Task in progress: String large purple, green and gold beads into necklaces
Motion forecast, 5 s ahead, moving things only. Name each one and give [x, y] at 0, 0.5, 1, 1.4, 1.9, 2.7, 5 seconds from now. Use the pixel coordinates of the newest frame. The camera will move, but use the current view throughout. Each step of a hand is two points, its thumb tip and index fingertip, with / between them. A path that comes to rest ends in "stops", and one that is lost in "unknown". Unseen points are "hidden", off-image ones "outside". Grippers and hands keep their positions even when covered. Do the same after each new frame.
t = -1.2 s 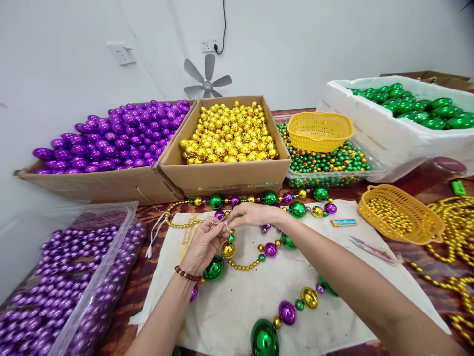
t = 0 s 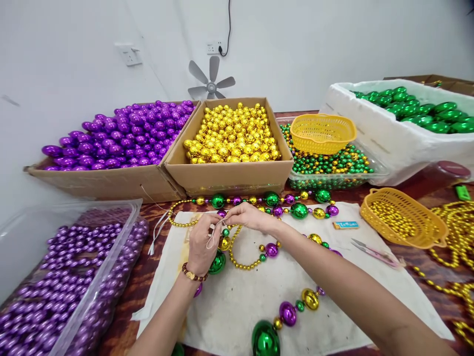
pink thread snips: [376, 253] [376, 253] [376, 253] [376, 253] [376, 253] [346, 235] hidden
left hand: [225, 225]/[225, 224] [222, 223]/[221, 221] [218, 218]/[213, 221] [234, 225]/[230, 228] [241, 220]/[234, 218] [249, 221]/[243, 224] unknown
right hand: [226, 222]/[222, 226] [235, 215]/[233, 216] [250, 218]/[252, 221] [243, 208]/[243, 212] [352, 236]/[346, 236] [353, 243]/[345, 236] [358, 234]/[351, 231]

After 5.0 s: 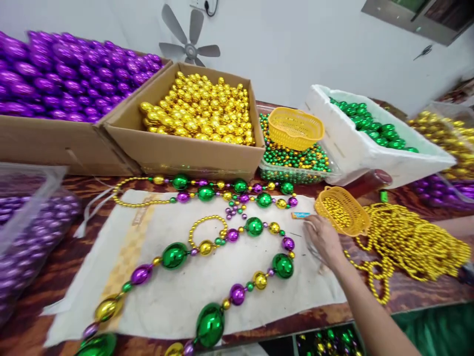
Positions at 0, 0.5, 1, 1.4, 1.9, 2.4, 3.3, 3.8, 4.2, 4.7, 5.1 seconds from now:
large purple, green and gold bead necklace: [232, 235] [232, 235] [227, 244] [236, 236] [237, 234] [223, 236] [222, 227] stops
blue and orange lighter: [301, 215] [306, 215] [232, 238] [247, 230] [231, 220] [198, 194] [189, 185] [184, 182] [184, 182] [182, 182] hidden
right hand: [313, 224]/[308, 221] [308, 220]/[306, 216] [231, 240]/[227, 237] [244, 232]/[242, 227] [227, 226]/[224, 223] [185, 198]/[189, 197] [186, 172]/[184, 192] [183, 170]/[186, 190] [184, 169]/[186, 190] [179, 170]/[188, 188] [183, 172]/[190, 188]

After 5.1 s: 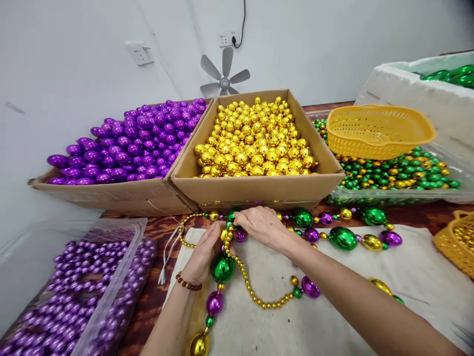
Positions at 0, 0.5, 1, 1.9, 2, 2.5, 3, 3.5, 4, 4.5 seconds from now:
large purple, green and gold bead necklace: [297, 292] [297, 292] [297, 294] [296, 293] [296, 294] [300, 295] [291, 300] [295, 298] [297, 293] [295, 292]
blue and orange lighter: hidden hidden hidden [248, 219] [272, 226] [287, 259] [258, 249] [257, 245] hidden hidden
left hand: [222, 227]/[230, 222] [223, 227]/[231, 223] [225, 228]/[232, 226] [226, 232]/[230, 226] [225, 235]/[231, 228] [237, 246]/[236, 235] [245, 255]/[243, 243] [242, 253]/[240, 241] [210, 231]/[218, 226] [211, 228]/[221, 225]
right hand: [236, 213]/[243, 228] [236, 215]/[244, 228] [238, 214]/[247, 228] [245, 220]/[254, 232] [265, 227]/[266, 232] [284, 246]/[284, 269] [259, 231]/[256, 261] [258, 227]/[258, 252] [230, 215]/[241, 231] [228, 214]/[242, 226]

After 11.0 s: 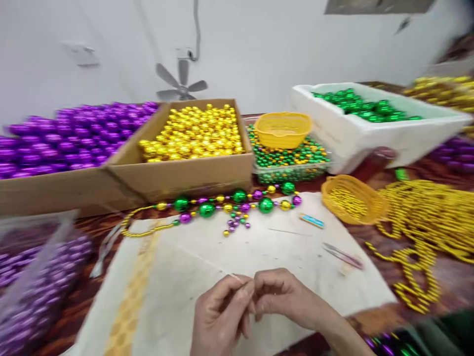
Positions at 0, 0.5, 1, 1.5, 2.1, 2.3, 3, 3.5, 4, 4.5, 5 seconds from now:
long strand of small gold beads: [422, 232] [422, 232] [422, 232] [442, 229] [418, 268] [411, 264] stops
white string: [226, 273] [348, 317] [318, 277] [293, 262] [285, 266] [282, 262] [281, 267] [293, 275] [283, 260] [287, 263] [293, 260]
left hand: [253, 284]/[254, 296] [350, 328]/[364, 312] [322, 285]/[317, 290] [295, 265]/[297, 268] [288, 271]/[291, 271] [282, 268]/[286, 269] [280, 268]/[285, 277] [287, 263]/[291, 262] [292, 268]/[295, 263] [285, 264]/[289, 271] [286, 263]/[291, 269]
right hand: [256, 306]/[249, 292] [355, 317]/[351, 326] [371, 238]/[362, 238] [390, 255]/[389, 263] [304, 299]/[302, 303] [298, 300]/[296, 304] [297, 290]/[290, 287] [306, 279]/[297, 285] [296, 275]/[280, 255] [295, 263]/[285, 262] [311, 248]/[311, 253]

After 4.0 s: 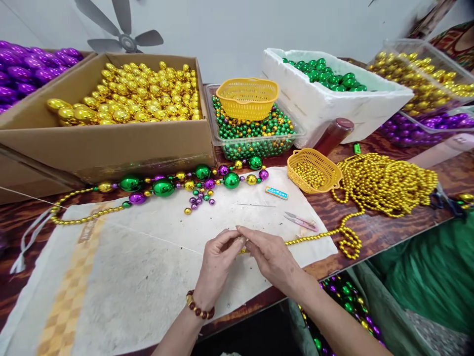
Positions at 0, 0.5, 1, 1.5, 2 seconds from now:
long strand of small gold beads: [344, 222] [344, 223] [342, 223] [345, 226] [357, 222]
white string: [238, 232] [243, 234] [247, 231] [227, 229] [242, 265]
left hand: [246, 238]/[250, 234] [239, 236]/[244, 242] [240, 234]/[245, 239] [225, 227]/[231, 225] [245, 266]/[238, 278]
right hand: [250, 245]/[236, 228] [250, 234]/[240, 233] [264, 218]/[264, 223] [240, 245]/[234, 240] [249, 267]/[250, 259]

